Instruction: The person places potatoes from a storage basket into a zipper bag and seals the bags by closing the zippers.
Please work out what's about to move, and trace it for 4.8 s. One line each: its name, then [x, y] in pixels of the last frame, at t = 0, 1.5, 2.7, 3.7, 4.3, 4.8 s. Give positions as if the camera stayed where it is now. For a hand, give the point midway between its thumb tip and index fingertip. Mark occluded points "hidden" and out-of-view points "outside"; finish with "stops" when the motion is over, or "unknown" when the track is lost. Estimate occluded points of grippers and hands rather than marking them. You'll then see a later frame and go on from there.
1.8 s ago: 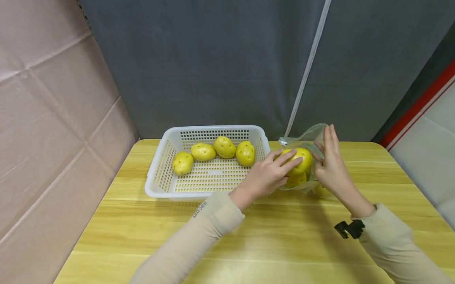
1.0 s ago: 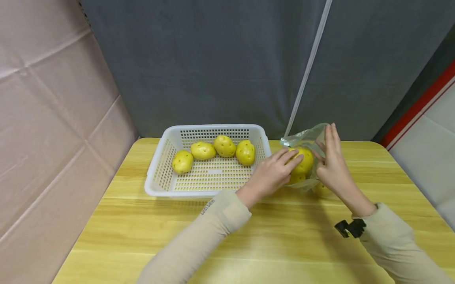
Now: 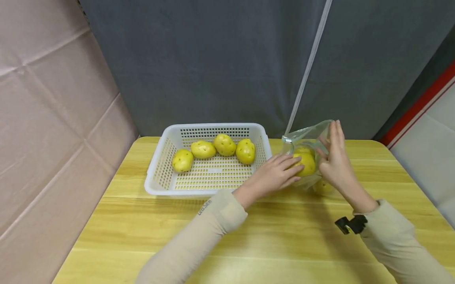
clear zipper bag with green label: [309, 158] [314, 159] [307, 166] [304, 170] stops
yellow potato: [303, 161] [307, 163] [290, 168] stops
left hand: [303, 173] [290, 169] [285, 161] [268, 162] [264, 157] [255, 138]
right hand: [332, 137] [335, 140] [329, 167] [335, 164] stops

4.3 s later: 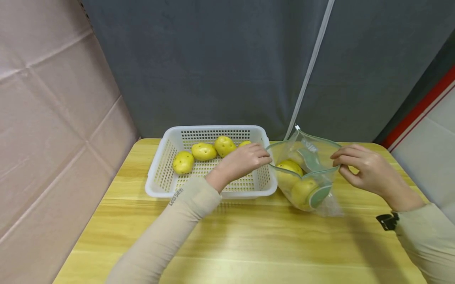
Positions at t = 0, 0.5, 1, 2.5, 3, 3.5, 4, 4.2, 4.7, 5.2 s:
yellow potato: [245, 148] [245, 148] [245, 148] [245, 148] [250, 151] [252, 155] [251, 158] [251, 158] [251, 155] [252, 141]
left hand: [265, 160] [255, 140] [256, 139] [253, 153] [252, 157] [252, 160] [251, 163] [251, 164] [251, 161] [255, 149]

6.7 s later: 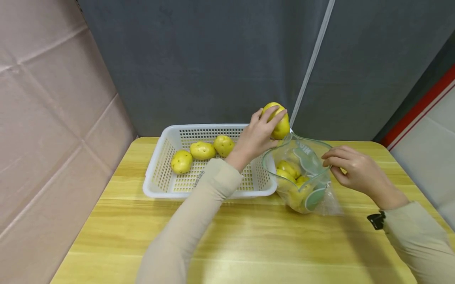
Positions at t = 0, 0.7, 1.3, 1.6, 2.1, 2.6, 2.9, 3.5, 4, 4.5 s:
yellow potato: [276, 121] [293, 139] [293, 161] [293, 163] [295, 170] stops
left hand: [283, 126] [298, 145] [299, 165] [299, 167] [301, 175] [302, 176] [301, 167] [279, 145] [257, 136] [244, 136]

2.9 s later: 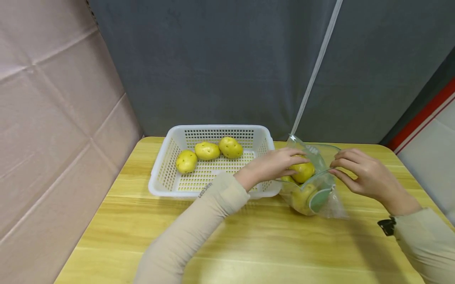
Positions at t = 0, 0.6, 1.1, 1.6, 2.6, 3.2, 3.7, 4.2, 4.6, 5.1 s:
yellow potato: [231, 148] [231, 148] [231, 148] [231, 148] [231, 148] [231, 148] [234, 150] [235, 154] [237, 155] [237, 157]
left hand: [305, 168] [283, 145] [262, 137] [248, 137] [239, 147] [237, 149] [235, 152] [233, 150] [235, 151] [235, 156]

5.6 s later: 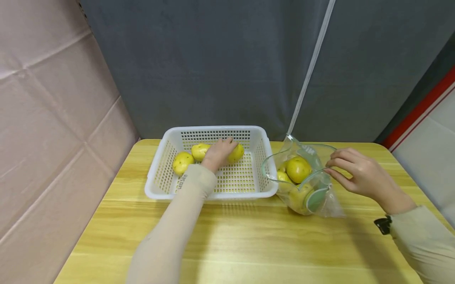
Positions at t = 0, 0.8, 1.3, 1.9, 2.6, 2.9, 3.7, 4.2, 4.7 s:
yellow potato: [233, 152] [252, 130] [273, 133] [289, 148] [296, 166] [297, 167] [297, 171] [293, 173] [291, 174]
left hand: [232, 152] [251, 131] [270, 136] [285, 151] [292, 167] [293, 169] [294, 168] [292, 165] [283, 156]

